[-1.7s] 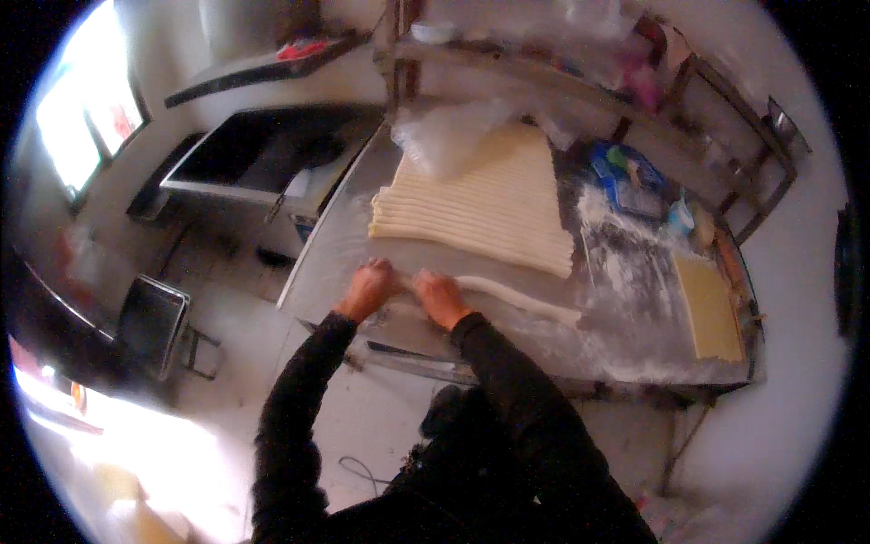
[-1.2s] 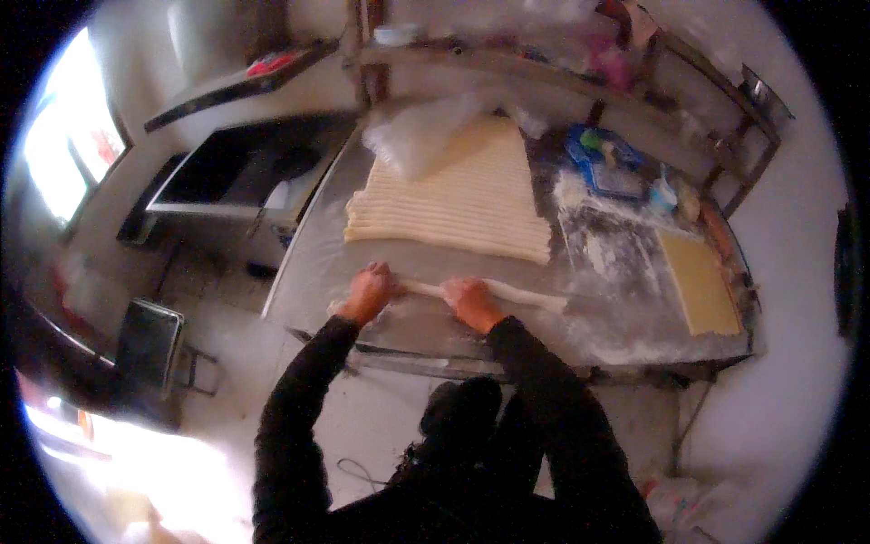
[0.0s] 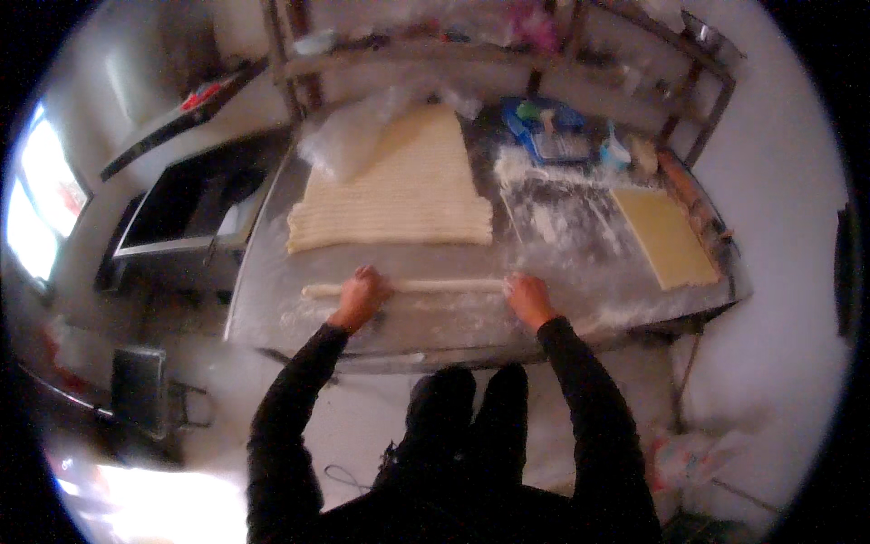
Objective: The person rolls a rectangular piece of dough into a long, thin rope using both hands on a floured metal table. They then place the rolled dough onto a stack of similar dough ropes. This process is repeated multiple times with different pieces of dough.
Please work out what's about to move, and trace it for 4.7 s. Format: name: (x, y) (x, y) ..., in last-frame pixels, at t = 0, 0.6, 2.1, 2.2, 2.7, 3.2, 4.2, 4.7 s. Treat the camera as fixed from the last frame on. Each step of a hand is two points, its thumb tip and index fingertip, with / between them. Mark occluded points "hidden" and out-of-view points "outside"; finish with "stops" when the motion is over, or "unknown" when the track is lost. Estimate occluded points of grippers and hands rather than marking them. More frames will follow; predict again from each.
pale dough rope: (419, 286) (386, 254) (389, 244) (385, 243) (380, 245) (380, 248) (388, 253) (388, 253)
left hand: (383, 295)/(379, 290) (309, 253)/(305, 252) (331, 254)/(314, 221) (319, 254)/(302, 222) (307, 258)/(291, 235) (298, 255)/(288, 250) (455, 255)/(443, 219) (474, 261)/(469, 218)
right hand: (501, 290)/(505, 285) (476, 254)/(483, 249) (494, 253)/(497, 234) (493, 252)/(495, 232) (497, 252)/(499, 228) (492, 251)/(493, 229) (493, 205)/(495, 199) (489, 230)/(488, 224)

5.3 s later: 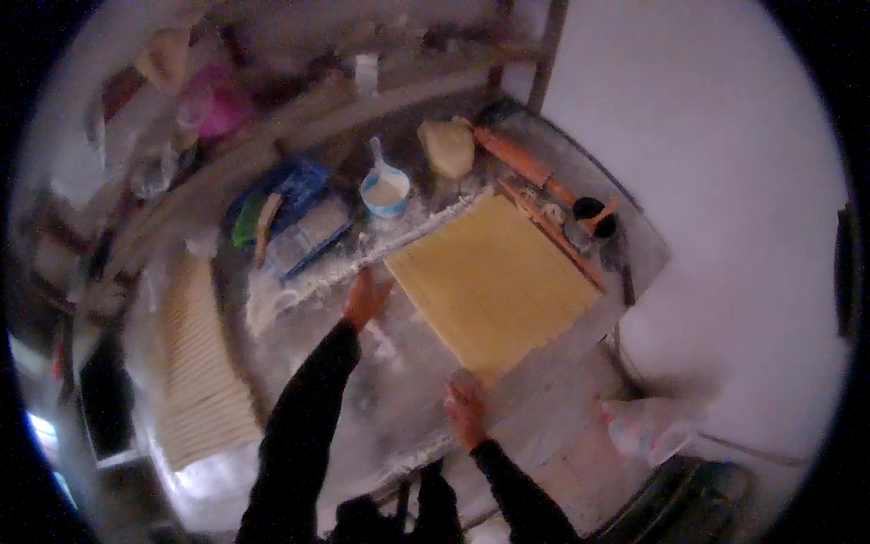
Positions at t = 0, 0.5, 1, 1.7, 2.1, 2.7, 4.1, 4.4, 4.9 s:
long dough strip: (434, 320) (434, 331) (438, 341) (321, 463) (237, 473) stops
long yellow dough strip: hidden hidden hidden hidden hidden (436, 316) (443, 297) (442, 359) (366, 429)
left hand: (394, 284)/(380, 267) (400, 270)/(393, 264) (426, 371)/(420, 365) (261, 474)/(269, 472) (202, 491)/(198, 489) (340, 409)/(340, 393) (434, 327)/(436, 315) (414, 387)/(410, 372) (312, 433)/(314, 426)
right hand: (449, 401)/(448, 384) (445, 411)/(444, 389) (462, 381)/(452, 372) (403, 440)/(399, 428) (356, 439)/(353, 435) (354, 424)/(356, 403) (479, 378)/(472, 375) (470, 362)/(456, 353) (435, 420)/(446, 405)

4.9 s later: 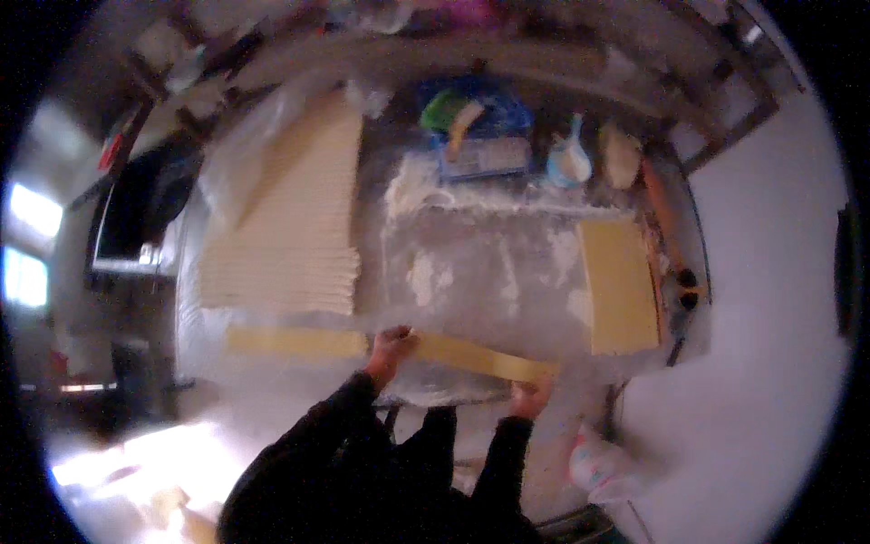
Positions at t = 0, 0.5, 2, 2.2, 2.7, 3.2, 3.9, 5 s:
long dough strip: (296, 341) (296, 341) (280, 363) (287, 358) (294, 362) stops
left hand: (415, 339)/(417, 332) (343, 337)/(339, 327) (222, 340)/(219, 331) (234, 343)/(226, 331) (252, 352)/(240, 334) (339, 372)/(335, 348) (348, 376)/(347, 366) (314, 368)/(311, 361)
right hand: (532, 377)/(542, 367) (540, 351)/(553, 345) (350, 357)/(353, 340) (361, 356)/(364, 340) (355, 358)/(359, 341) (363, 355)/(367, 350) (373, 380)/(368, 368) (336, 374)/(327, 356)

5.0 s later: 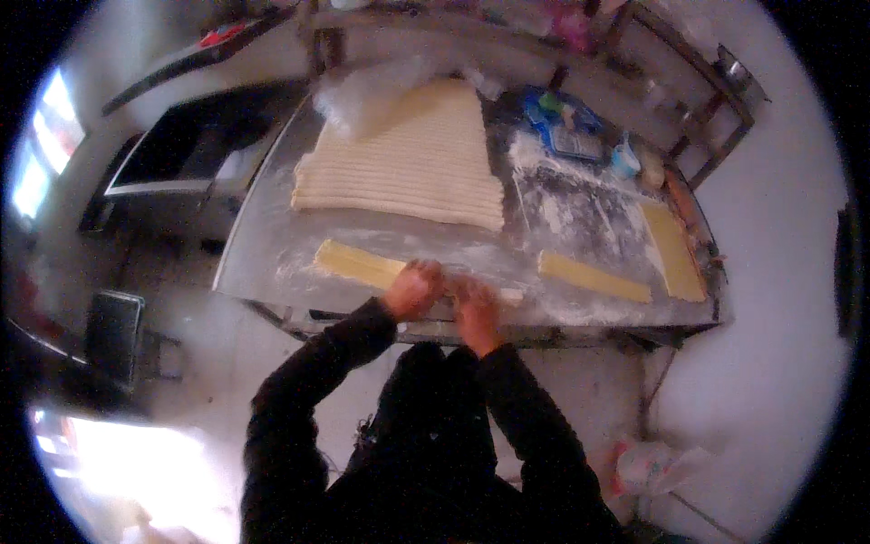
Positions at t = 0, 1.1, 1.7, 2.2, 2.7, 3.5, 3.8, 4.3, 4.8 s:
long dough strip: (415, 280) (398, 281) (392, 282) (387, 282) (396, 265) (384, 235) (394, 235) (396, 231) (390, 220)
left hand: (436, 295)/(435, 285) (362, 285)/(362, 263) (325, 281)/(324, 262) (303, 279)/(303, 271) (318, 250)/(312, 237) (316, 241)/(315, 233) (309, 238)/(305, 231) (312, 220)/(311, 212) (314, 219)/(305, 215)
right hand: (460, 306)/(455, 281) (404, 296)/(402, 272) (361, 291)/(360, 266) (347, 293)/(346, 269) (470, 270)/(472, 255) (454, 248)/(456, 238) (344, 237)/(346, 226) (333, 221)/(329, 205) (439, 235)/(442, 211)

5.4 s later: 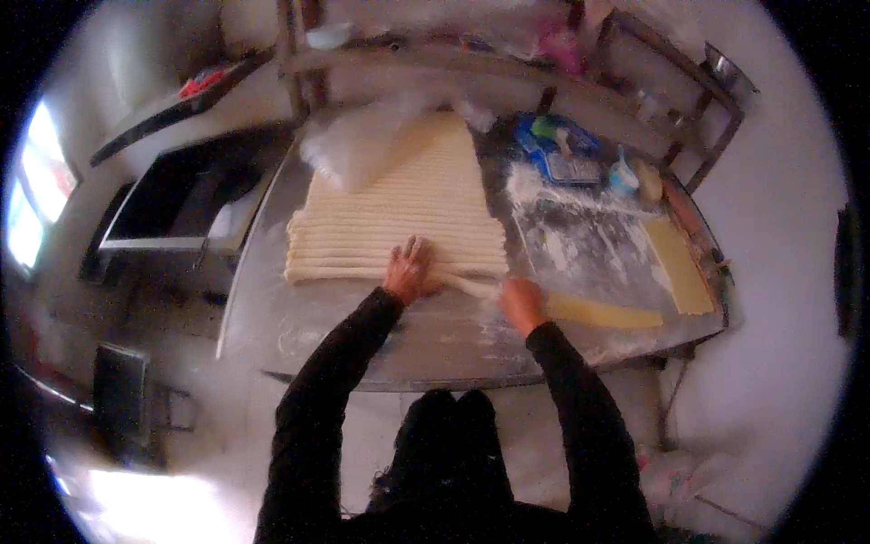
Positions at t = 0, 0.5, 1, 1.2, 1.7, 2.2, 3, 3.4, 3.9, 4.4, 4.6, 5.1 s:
long yellow dough strip: (602, 314) (602, 314) (602, 314) (602, 314) (602, 314) (612, 316) (612, 317) (527, 305) (457, 317) (426, 322) (422, 320) (419, 319)
left hand: (439, 287)/(431, 250) (453, 284)/(441, 239) (393, 282)/(380, 240) (329, 277)/(314, 239) (357, 268)/(345, 236) (541, 303)/(535, 302) (551, 276)/(547, 277) (440, 284)/(441, 278) (397, 318)/(385, 300) (417, 332)/(410, 307) (423, 327)/(416, 303) (416, 327)/(410, 306)
right hand: (499, 299)/(505, 294) (499, 286)/(507, 284) (497, 286)/(506, 265) (499, 287)/(508, 259) (516, 302)/(522, 281) (566, 347)/(574, 330) (572, 319)/(553, 310) (551, 306)/(532, 296) (528, 298)/(533, 291) (503, 319)/(513, 293) (450, 328)/(450, 295) (430, 326)/(423, 292)

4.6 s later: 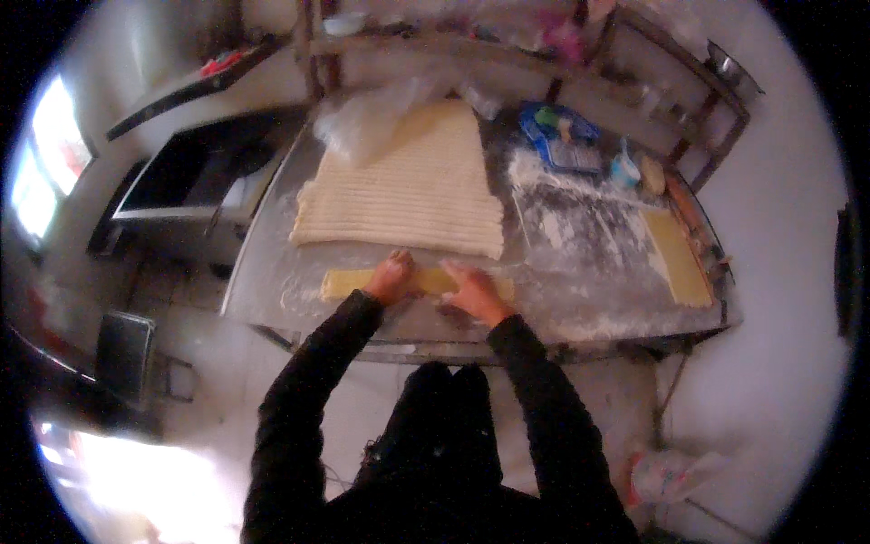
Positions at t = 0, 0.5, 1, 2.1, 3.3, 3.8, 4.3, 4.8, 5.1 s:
left hand: (424, 294)/(418, 271) (416, 293)/(412, 273) (397, 290)/(394, 270) (349, 292)/(347, 277) (403, 297)/(398, 280) (430, 295)/(424, 280) (467, 301)/(456, 280) (479, 301)/(474, 275) (482, 299)/(478, 274)
right hand: (449, 294)/(450, 263) (430, 292)/(425, 259) (415, 290)/(409, 261) (359, 289)/(352, 265) (415, 292)/(411, 270) (461, 296)/(457, 270) (508, 298)/(508, 272) (511, 299)/(511, 271) (507, 296)/(506, 287)

